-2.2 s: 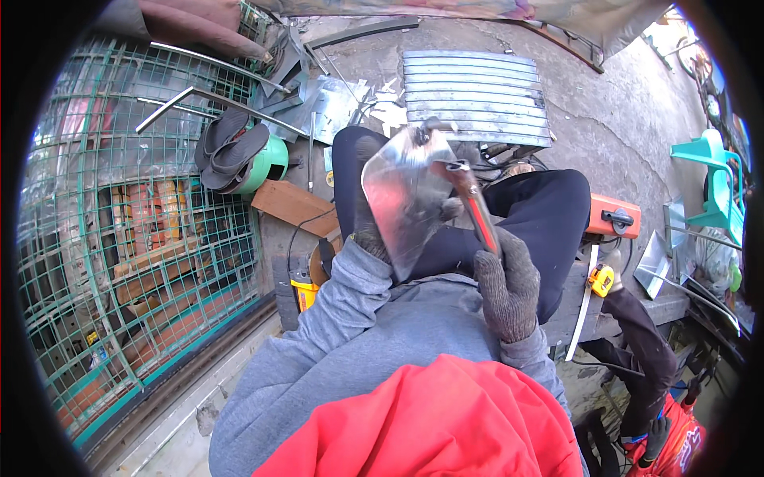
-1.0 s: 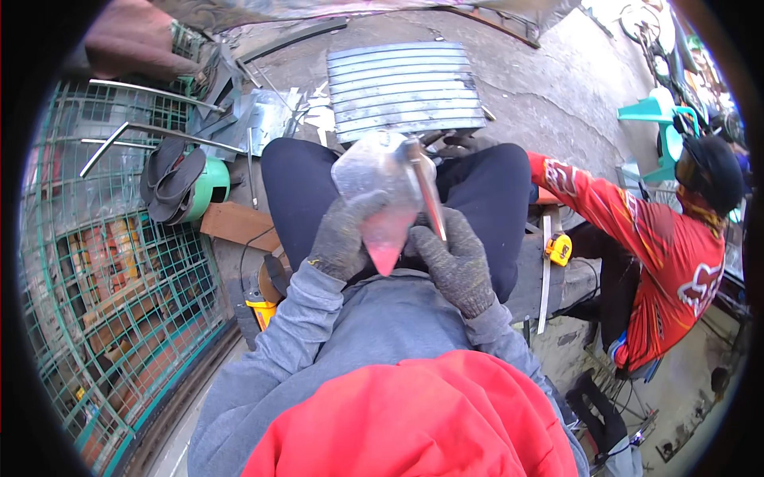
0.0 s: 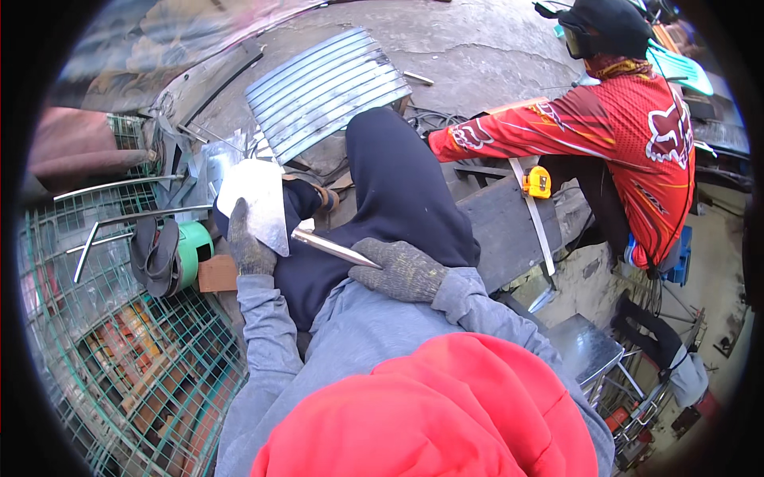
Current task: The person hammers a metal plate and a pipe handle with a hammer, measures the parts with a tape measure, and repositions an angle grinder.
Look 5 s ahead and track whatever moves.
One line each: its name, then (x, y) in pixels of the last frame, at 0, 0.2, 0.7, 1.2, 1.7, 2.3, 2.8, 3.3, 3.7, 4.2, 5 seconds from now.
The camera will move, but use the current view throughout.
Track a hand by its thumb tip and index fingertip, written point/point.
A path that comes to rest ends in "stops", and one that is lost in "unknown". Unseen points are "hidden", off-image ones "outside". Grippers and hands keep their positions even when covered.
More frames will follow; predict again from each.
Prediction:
kite-shaped shiny metal plate: (257, 203) (260, 201) (256, 194) (336, 196) (324, 203) (328, 201) (364, 194) (338, 193) (325, 194) (244, 228) (331, 171)
hammer with steel pipe handle: (334, 248) (334, 246) (331, 235) (354, 212) (320, 266) (326, 265) (337, 259) (350, 253) (365, 246) (338, 226) hidden
yellow-orange tape measure: (537, 182) (537, 182) (537, 182) (537, 182) (536, 184) (524, 205) (536, 207) (535, 203) (536, 203) (538, 201) (512, 211)
left hand: (241, 201)/(255, 186) (242, 199)/(254, 188) (235, 193)/(249, 179) (311, 177)/(347, 162) (304, 189)/(316, 184) (306, 186)/(321, 180) (332, 212)/(337, 175) (296, 198)/(302, 184) (279, 183)/(299, 172) (282, 206)/(287, 249) (296, 174)/(313, 165)
right hand: (358, 273)/(359, 255) (357, 274)/(357, 256) (352, 261)/(352, 245) (373, 248)/(370, 201) (520, 195)/(547, 176) (510, 212)/(534, 196) (523, 209)/(539, 202) (522, 202)/(541, 197) (524, 200)/(540, 195) (526, 207)/(539, 202) (421, 174)/(420, 150)

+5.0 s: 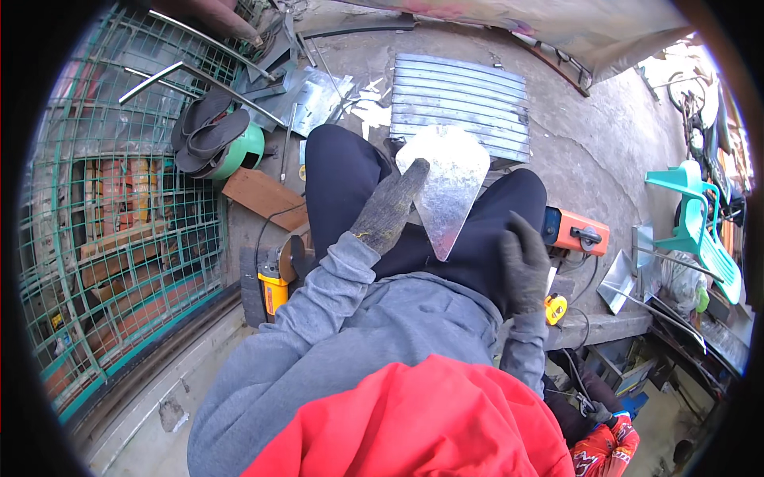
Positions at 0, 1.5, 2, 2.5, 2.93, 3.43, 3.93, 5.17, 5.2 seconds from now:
kite-shaped shiny metal plate: (444, 185) (421, 155) (413, 152) (426, 148) (436, 128) (429, 126) stops
yellow-orange tape measure: (555, 309) (555, 309) (555, 309) (561, 307) (586, 290) (494, 245) (450, 266) (544, 249) (545, 248)
left hand: (417, 167)/(429, 167) (424, 168)/(418, 150) (396, 154)/(402, 141) (413, 148)/(413, 143) (425, 128)/(418, 134) (471, 206)/(471, 199) (456, 230)/(456, 217) (392, 155)/(391, 145) (393, 154)/(391, 144)
right hand: (507, 237)/(516, 217) (476, 167)/(470, 160) (552, 281)/(574, 269) (557, 301)/(569, 294) (604, 296)/(598, 276) (515, 218)/(506, 199) (455, 229)/(453, 208) (530, 209)/(531, 206) (530, 209)/(531, 206)

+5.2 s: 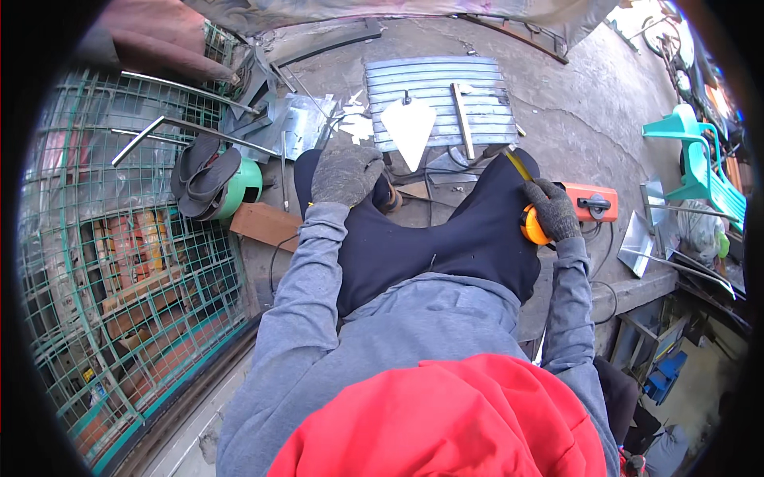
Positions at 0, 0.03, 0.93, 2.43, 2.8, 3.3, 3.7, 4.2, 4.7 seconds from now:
kite-shaped shiny metal plate: (409, 129) (409, 129) (409, 129) (409, 129) (409, 129) (409, 129) (409, 129) (405, 125) (314, 177)
yellow-orange tape measure: (536, 225) (536, 225) (534, 230) (563, 249) (567, 260) (563, 278) (567, 293) stops
left hand: (379, 164)/(376, 155) (379, 164)/(376, 155) (391, 165)/(383, 155) (372, 175)/(376, 154) (378, 177)/(381, 160) (393, 185)/(398, 178) (406, 180)/(408, 173) (408, 148)/(412, 157) (303, 242)/(296, 215)
right hand: (527, 188)/(528, 185) (528, 188)/(528, 185) (526, 192)/(535, 172) (529, 211)/(524, 219) (532, 229)/(525, 225) (560, 241)/(568, 230) (569, 270)/(582, 267) (584, 238)/(592, 234) (471, 135)/(486, 118)

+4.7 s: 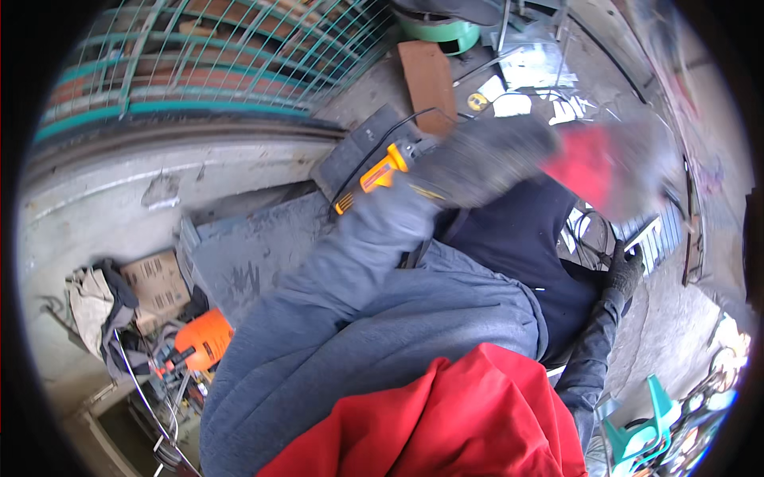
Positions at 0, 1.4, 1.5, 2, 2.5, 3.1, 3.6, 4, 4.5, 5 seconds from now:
kite-shaped shiny metal plate: (609, 167) (347, 142) stops
yellow angle grinder: (380, 175) (380, 175) (380, 175) (394, 173) (405, 170) (598, 163) (600, 189) (561, 168) (572, 8) (660, 177)
left hand: (518, 163)/(548, 148) (333, 160)/(313, 164) (335, 162)/(313, 163) (393, 201)/(371, 161) (411, 185)/(394, 155) (581, 110)/(580, 128) (603, 182)/(594, 183) (563, 163)/(555, 158) (570, 28)/outside (652, 189)/(650, 166)
right hand: (621, 242)/(635, 247) (617, 245)/(636, 245) (616, 245)/(635, 245) (614, 252)/(633, 252) (616, 248)/(636, 250) (538, 250)/(578, 213) (536, 271)/(578, 241) (513, 274)/(543, 234) (601, 299)/(618, 294) (615, 289)/(619, 288)

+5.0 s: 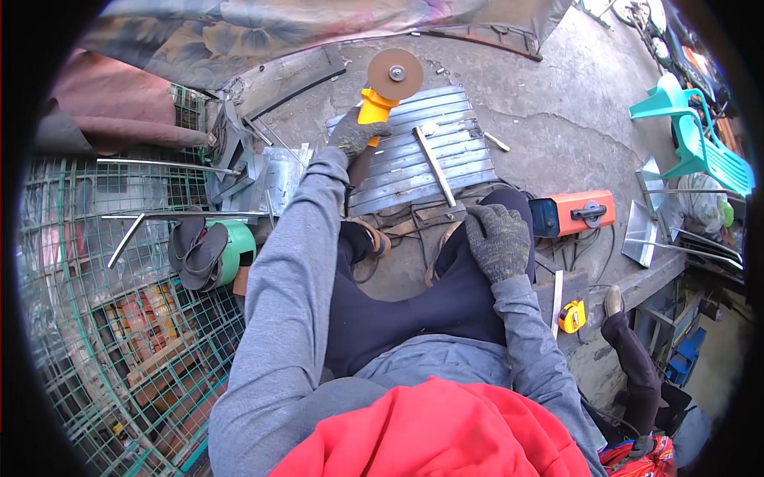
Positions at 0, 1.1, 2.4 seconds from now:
hammer with steel pipe handle: (434, 165) (441, 163) (302, 356)
yellow angle grinder: (372, 119) (384, 133) (316, 209)
left hand: (388, 128)/(371, 116) (393, 175)/(363, 157) (315, 361)/(300, 360)
right hand: (472, 219)/(475, 209) (441, 195)/(450, 176) (339, 368)/(325, 345)

